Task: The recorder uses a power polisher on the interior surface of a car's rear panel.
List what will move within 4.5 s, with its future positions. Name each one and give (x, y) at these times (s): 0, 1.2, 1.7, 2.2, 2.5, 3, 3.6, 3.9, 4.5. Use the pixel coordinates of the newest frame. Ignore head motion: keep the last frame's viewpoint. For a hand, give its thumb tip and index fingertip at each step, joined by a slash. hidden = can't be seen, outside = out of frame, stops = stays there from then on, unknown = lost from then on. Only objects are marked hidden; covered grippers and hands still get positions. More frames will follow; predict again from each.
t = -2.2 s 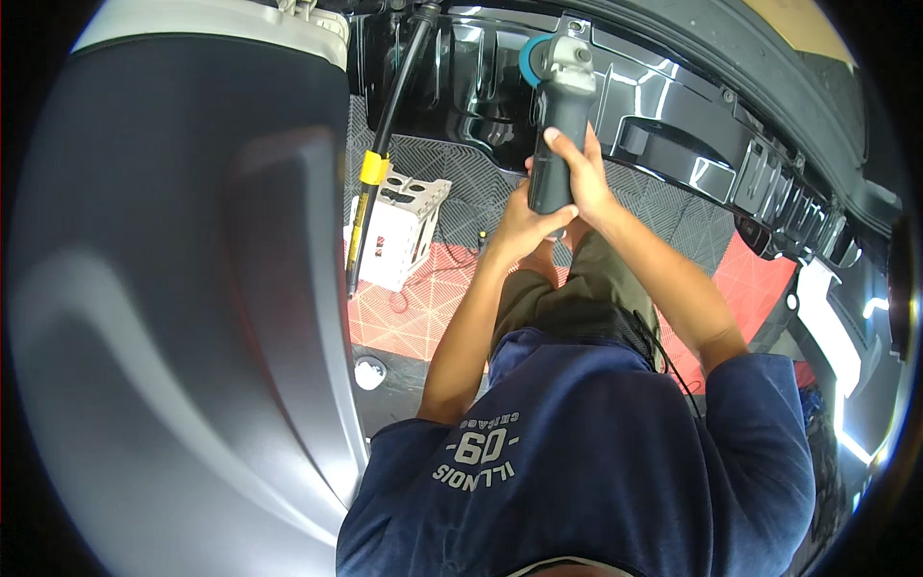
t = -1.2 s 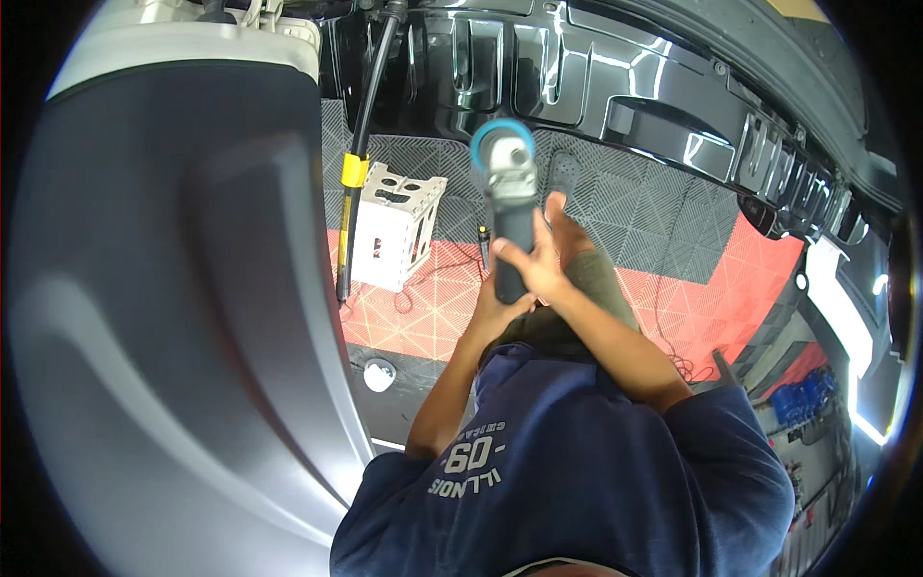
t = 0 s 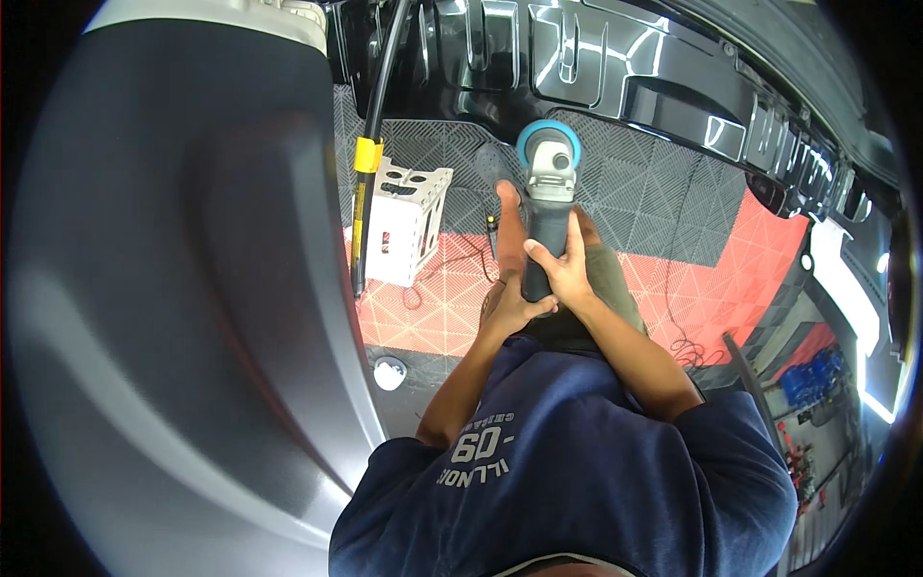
power polisher with blue pad: (549, 205) (500, 193) (478, 176) (452, 140) (463, 107) (453, 122) (453, 139) (471, 153) (454, 176)
left hand: (551, 296)/(547, 279) (534, 283)/(525, 262) (527, 259)/(521, 238) (507, 219)/(506, 212) (512, 188)/(507, 177) (510, 202)/(509, 198) (520, 215)/(510, 201) (535, 229)/(529, 217) (519, 248)/(518, 238)
right hand: (528, 242)/(548, 206) (496, 232)/(506, 193) (474, 218)/(490, 173) (443, 175)/(452, 132) (452, 132)/(460, 104) (446, 157)/(454, 119) (455, 180)/(459, 134) (474, 195)/(477, 152) (453, 215)/(465, 166)

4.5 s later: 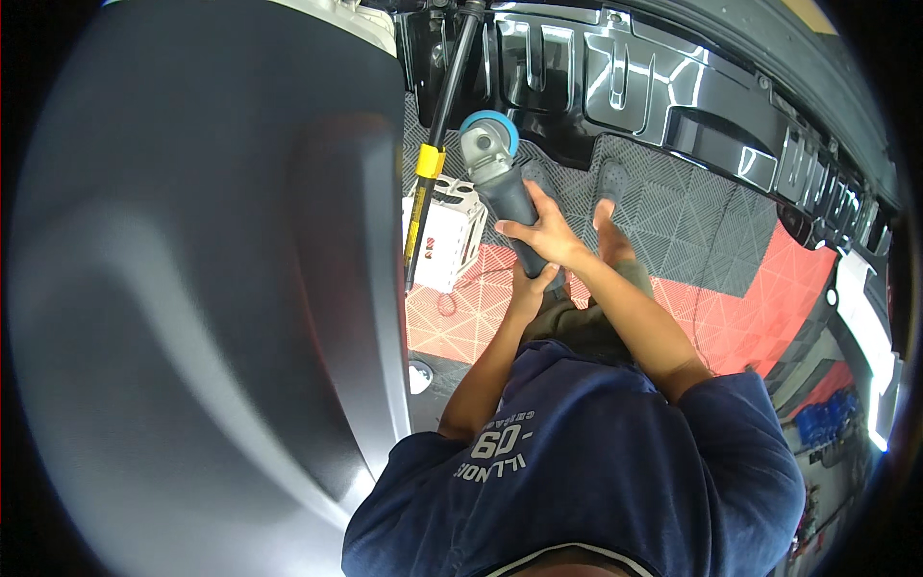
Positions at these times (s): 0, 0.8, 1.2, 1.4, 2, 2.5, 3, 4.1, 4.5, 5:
power polisher with blue pad: (503, 190) (599, 178) (591, 155) (586, 109) (628, 151) (619, 166) (587, 106) (626, 164) (559, 182) (583, 164)
left hand: (559, 264)/(559, 254) (617, 270)/(608, 248) (611, 250)/(603, 239) (614, 202)/(604, 196) (638, 245)/(624, 226) (632, 262)/(619, 232) (604, 200)/(597, 187) (623, 257)/(615, 223) (574, 277)/(568, 252) (591, 255)/(583, 226)
right hand: (501, 228)/(514, 182) (590, 210)/(594, 181) (585, 174)/(586, 155) (579, 119)/(579, 110) (625, 159)/(617, 151) (615, 181)/(612, 166) (573, 126)/(581, 105) (608, 186)/(619, 165) (550, 212)/(559, 183) (570, 190)/(584, 166)

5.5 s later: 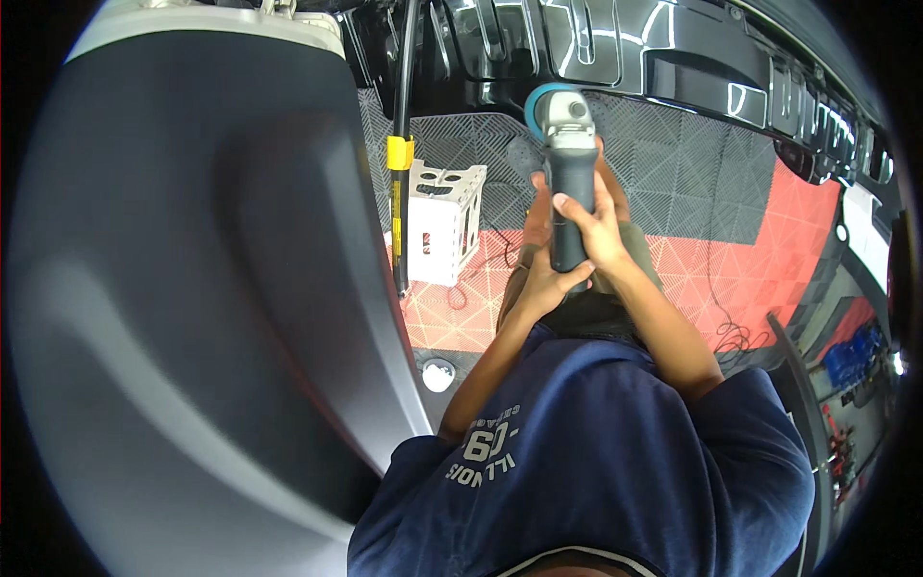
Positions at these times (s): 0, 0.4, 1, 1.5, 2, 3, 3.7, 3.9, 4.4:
power polisher with blue pad: (570, 167) (537, 171) (555, 190) (563, 194) (546, 183) (484, 146) (539, 140) (591, 125) (559, 196)
left hand: (590, 259)/(584, 244) (572, 260)/(569, 243) (592, 276)/(571, 237) (605, 278)/(587, 224) (590, 265)/(569, 219) (539, 217)/(538, 209) (579, 225)/(572, 213) (613, 216)/(598, 197) (593, 279)/(580, 257)
right hand: (551, 196)/(562, 167) (528, 201)/(538, 166) (546, 236)/(561, 191) (559, 240)/(579, 187) (542, 229)/(562, 175) (480, 189)/(485, 140) (529, 185)/(536, 140) (580, 162)/(586, 130) (559, 233)/(562, 193)

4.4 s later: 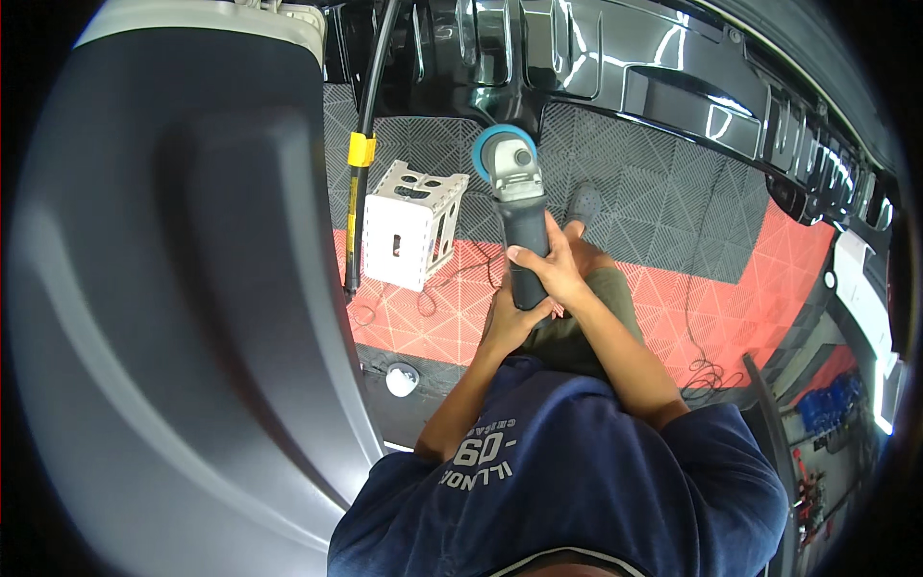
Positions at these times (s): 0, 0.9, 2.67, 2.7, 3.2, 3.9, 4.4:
power polisher with blue pad: (521, 209) (478, 105) (492, 147) (489, 152) (553, 188) (554, 122) (550, 151)
left hand: (549, 299)/(539, 275) (532, 184)/(527, 174) (545, 237)/(536, 216) (541, 242)/(533, 222) (571, 283)/(567, 261) (565, 222)/(557, 206) (572, 250)/(568, 226)
right hand: (513, 247)/(523, 206) (467, 133)/(478, 99) (496, 182)/(508, 142) (490, 192)/(502, 148) (533, 228)/(551, 190) (535, 150)/(545, 130) (536, 190)/(558, 154)

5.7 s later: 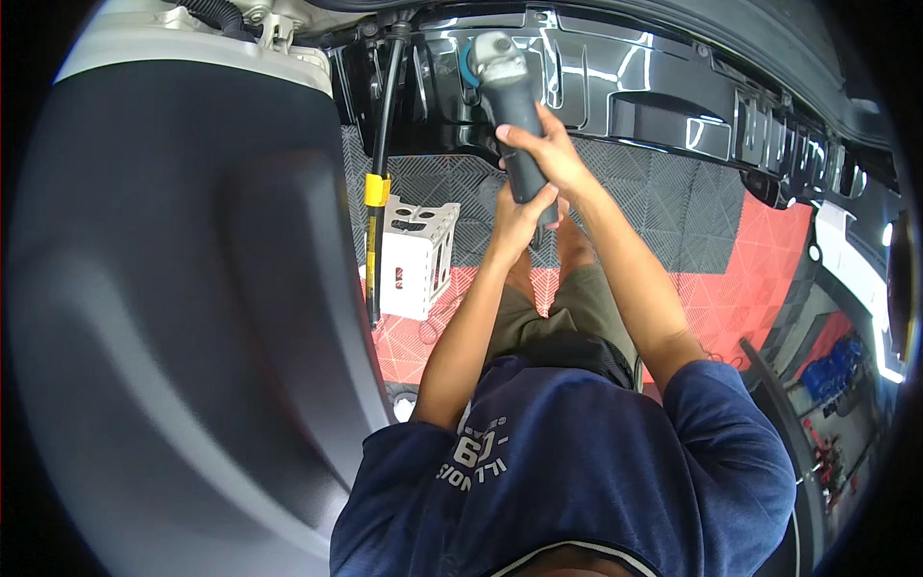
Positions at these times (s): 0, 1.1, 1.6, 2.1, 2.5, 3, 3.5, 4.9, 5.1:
power polisher with blue pad: (512, 113) (527, 192) (604, 277) (586, 388) (590, 431) (593, 343) (565, 296) hidden hidden
left hand: (552, 185)/(549, 183) (582, 259)/(577, 249) (597, 327)/(581, 290) (587, 417)/(576, 392) (590, 459)/(587, 432) (647, 385)/(629, 389) (645, 386)/(629, 393) (512, 495)/(505, 493) (433, 519)/(422, 515)
right hand: (500, 133)/(508, 107) (532, 234)/(528, 198) (623, 316)/(607, 289) (605, 426)/(584, 404) (607, 463)/(587, 447) (602, 376)/(580, 358) (581, 316)/(560, 304) (562, 385)/(557, 372) (518, 410)/(508, 403)

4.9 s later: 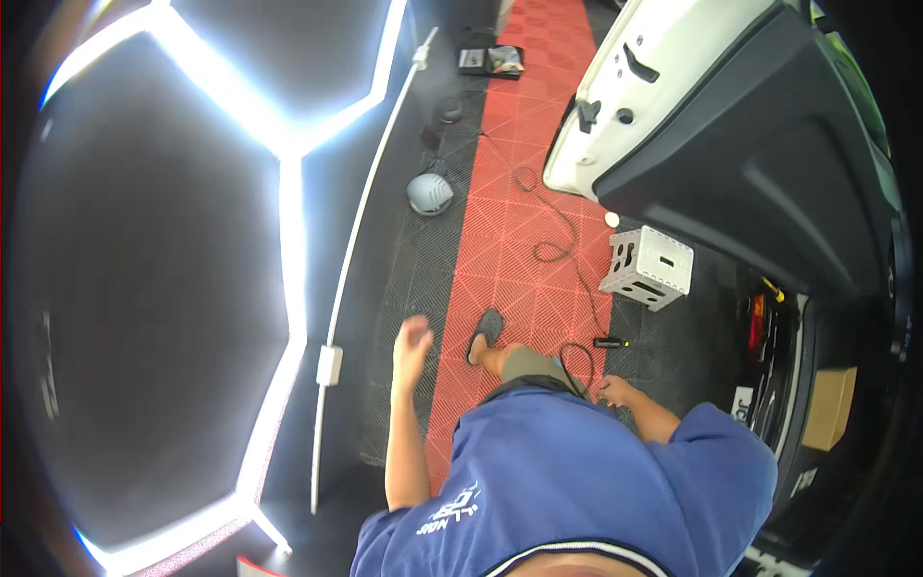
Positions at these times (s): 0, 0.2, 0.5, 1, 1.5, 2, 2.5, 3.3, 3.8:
white SUV rear door with spare tire: (736, 144) (736, 144) (765, 144) (764, 205) (773, 118) (810, 188) (805, 360) (782, 425) (806, 410)
left hand: (434, 339)/(429, 324) (497, 189)/(494, 171) (564, 135)/(563, 121) (558, 137)/(559, 125) (557, 149)/(555, 148) (558, 182)/(541, 195) (575, 334)/(546, 338) (595, 363)/(595, 371) (661, 337)/(663, 346)
right hand: (594, 396)/(600, 389) (587, 350)/(589, 339) (602, 263)/(609, 250) (594, 84)/(633, 75) (603, 69)/(647, 40) (615, 132)/(674, 120) (658, 348)/(732, 422) (653, 548)/(658, 566) (683, 566)/(692, 567)

